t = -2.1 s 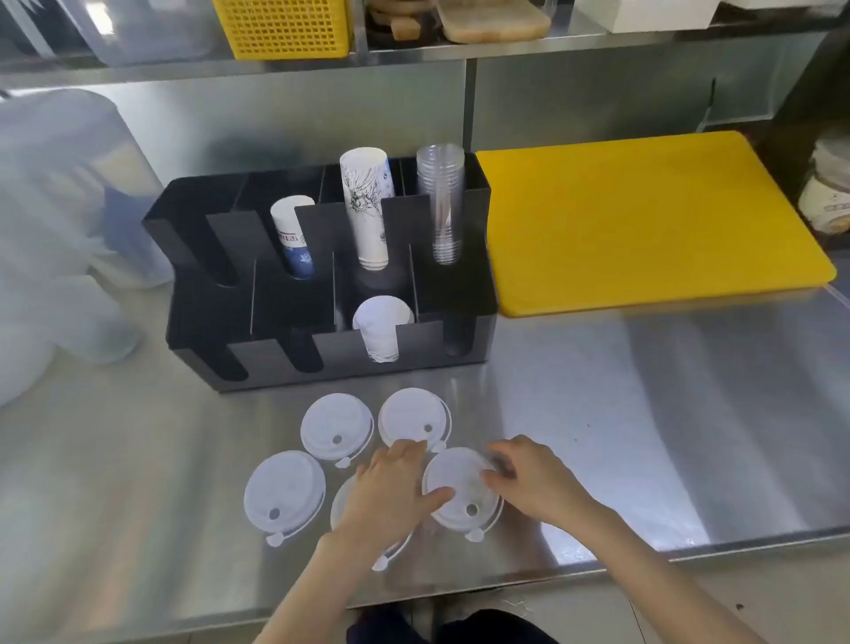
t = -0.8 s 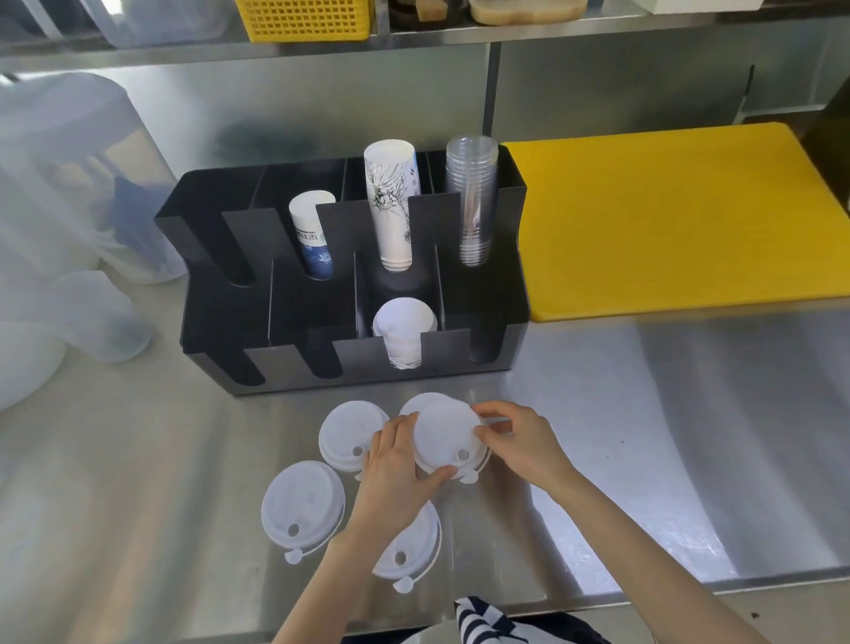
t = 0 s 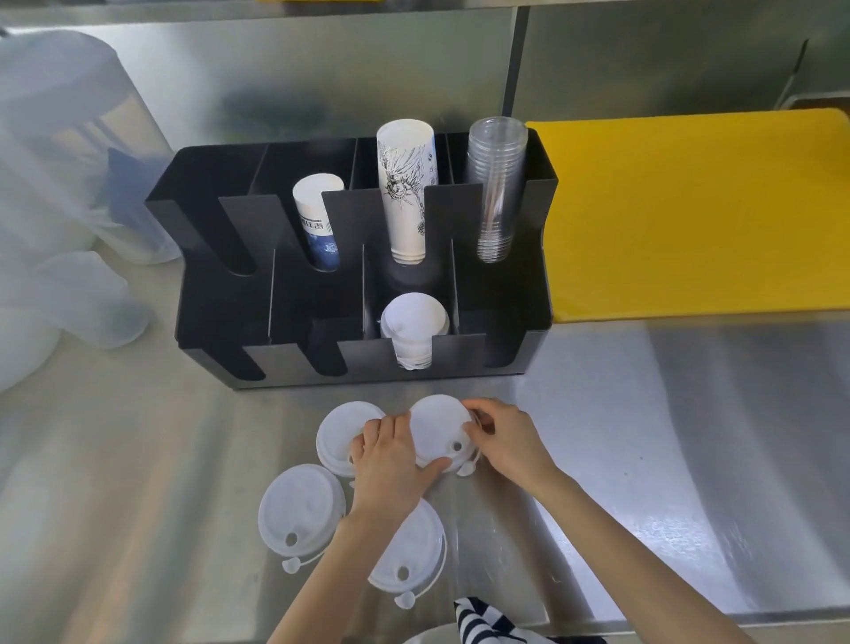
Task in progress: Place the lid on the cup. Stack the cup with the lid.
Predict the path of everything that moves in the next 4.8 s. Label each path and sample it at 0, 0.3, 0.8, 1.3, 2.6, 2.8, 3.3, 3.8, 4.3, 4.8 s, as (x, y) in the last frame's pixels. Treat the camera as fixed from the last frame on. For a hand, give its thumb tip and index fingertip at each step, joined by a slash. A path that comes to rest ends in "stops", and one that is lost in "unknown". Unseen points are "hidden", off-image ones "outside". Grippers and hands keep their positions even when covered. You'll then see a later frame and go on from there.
white plastic cup lid: (405, 547) (405, 547) (399, 549) (400, 531) (435, 436) (435, 439) (424, 473) stops
white plastic cup lid: (349, 436) (349, 436) (349, 436) (349, 436) (349, 436) (349, 436) (352, 430) (352, 432) (376, 414) (421, 423)
left hand: (445, 443)/(407, 399) (443, 446)/(400, 390) (427, 552)/(374, 471) (427, 531)/(377, 456) (417, 439)/(409, 415) (417, 438)/(407, 416) (389, 433)/(355, 392) (363, 447)/(327, 399) (387, 434)/(352, 387) (389, 433)/(400, 415)
right hand: (467, 420)/(459, 400) (465, 417)/(462, 388) (426, 516)/(418, 482) (425, 502)/(422, 465) (463, 411)/(458, 399) (462, 412)/(459, 400) (418, 409)/(408, 378) (376, 427)/(376, 405) (399, 401)/(389, 382) (448, 402)/(442, 387)

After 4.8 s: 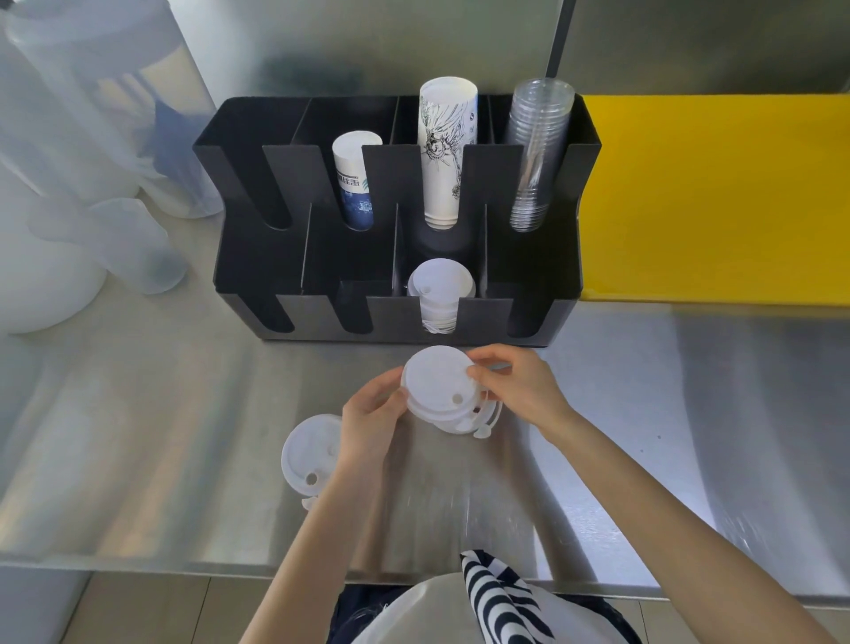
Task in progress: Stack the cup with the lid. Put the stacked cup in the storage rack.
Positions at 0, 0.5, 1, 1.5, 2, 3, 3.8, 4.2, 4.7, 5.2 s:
white plastic cup lid: (441, 382) (456, 392) (458, 393) (451, 397) (451, 397) (451, 397) hidden hidden hidden hidden
white plastic cup lid: (317, 454) (317, 454) (317, 454) (317, 454) (322, 454) (343, 434) (443, 392) (457, 393) (455, 394) (424, 398)
left hand: (410, 388)/(423, 371) (433, 404)/(426, 379) (436, 404)/(426, 381) (407, 415)/(374, 366) (348, 468)/(299, 405) (314, 437)/(306, 414) (410, 405)/(414, 394) (424, 410)/(434, 399) (435, 403)/(435, 399) (396, 393)/(392, 382)
right hand: (470, 364)/(464, 350) (484, 374)/(476, 362) (487, 376)/(479, 363) (439, 389)/(440, 349) (359, 446)/(366, 399) (369, 431)/(364, 401) (475, 371)/(469, 356) (486, 367)/(478, 355) (471, 377)/(474, 363) (439, 388)/(451, 373)

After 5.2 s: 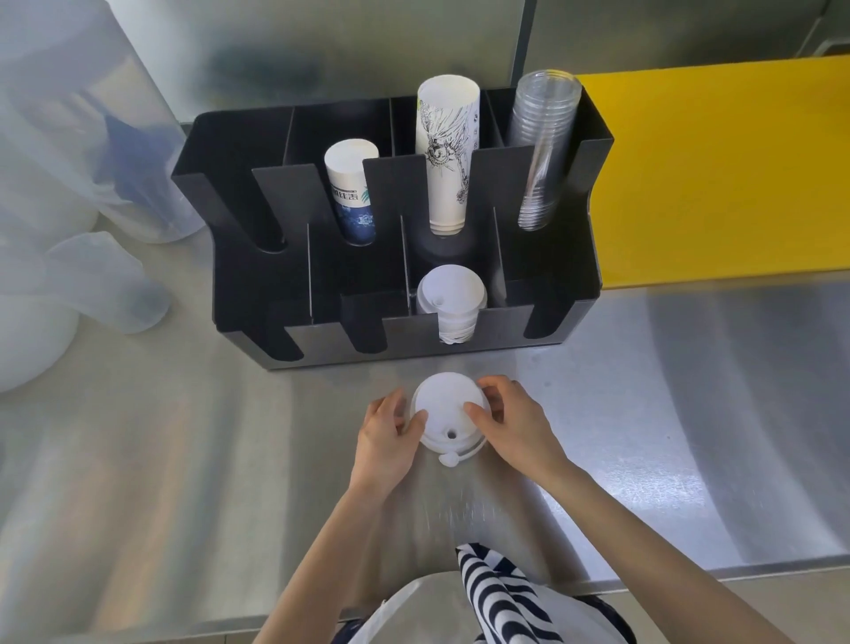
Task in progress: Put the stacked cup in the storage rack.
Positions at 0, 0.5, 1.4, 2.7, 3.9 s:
white plastic cup lid: (449, 412) (445, 411) (418, 409) (446, 255) (451, 285)
left hand: (422, 412)/(413, 399) (418, 403)/(414, 401) (382, 408)/(382, 374) (458, 291)/(419, 218) (453, 306)/(430, 243)
right hand: (467, 402)/(474, 384) (466, 404)/(472, 380) (437, 451)/(430, 460) (453, 308)/(466, 332) (451, 322)/(443, 339)

